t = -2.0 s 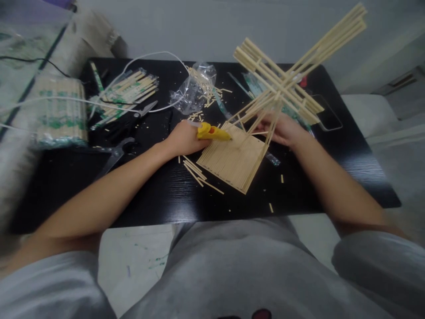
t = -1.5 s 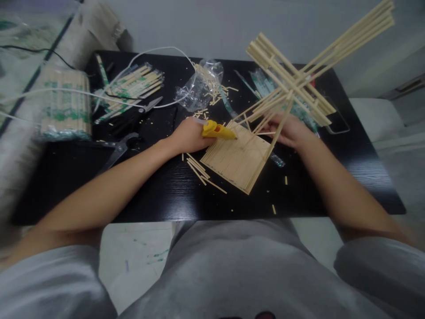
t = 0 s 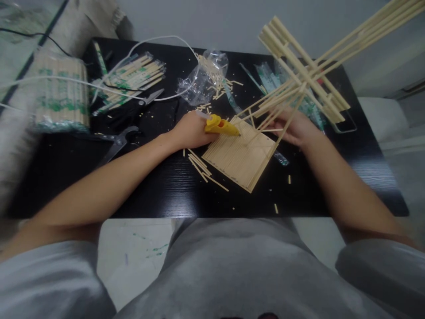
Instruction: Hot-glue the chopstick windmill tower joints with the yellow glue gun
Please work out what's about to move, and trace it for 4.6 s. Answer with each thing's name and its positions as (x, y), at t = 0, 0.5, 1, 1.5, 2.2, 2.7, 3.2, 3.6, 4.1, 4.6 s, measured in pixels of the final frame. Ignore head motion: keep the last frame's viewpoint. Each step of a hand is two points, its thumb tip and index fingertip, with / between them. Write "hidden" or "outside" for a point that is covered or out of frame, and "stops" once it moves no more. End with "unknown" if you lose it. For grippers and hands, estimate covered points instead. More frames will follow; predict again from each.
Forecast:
right hand: (264, 112)/(267, 111) (258, 108)/(265, 111) (258, 106)/(264, 109) (259, 108)/(265, 110) (262, 110)/(267, 111) (259, 109)/(265, 110) (262, 111)/(265, 111) (258, 106)/(264, 111) stops

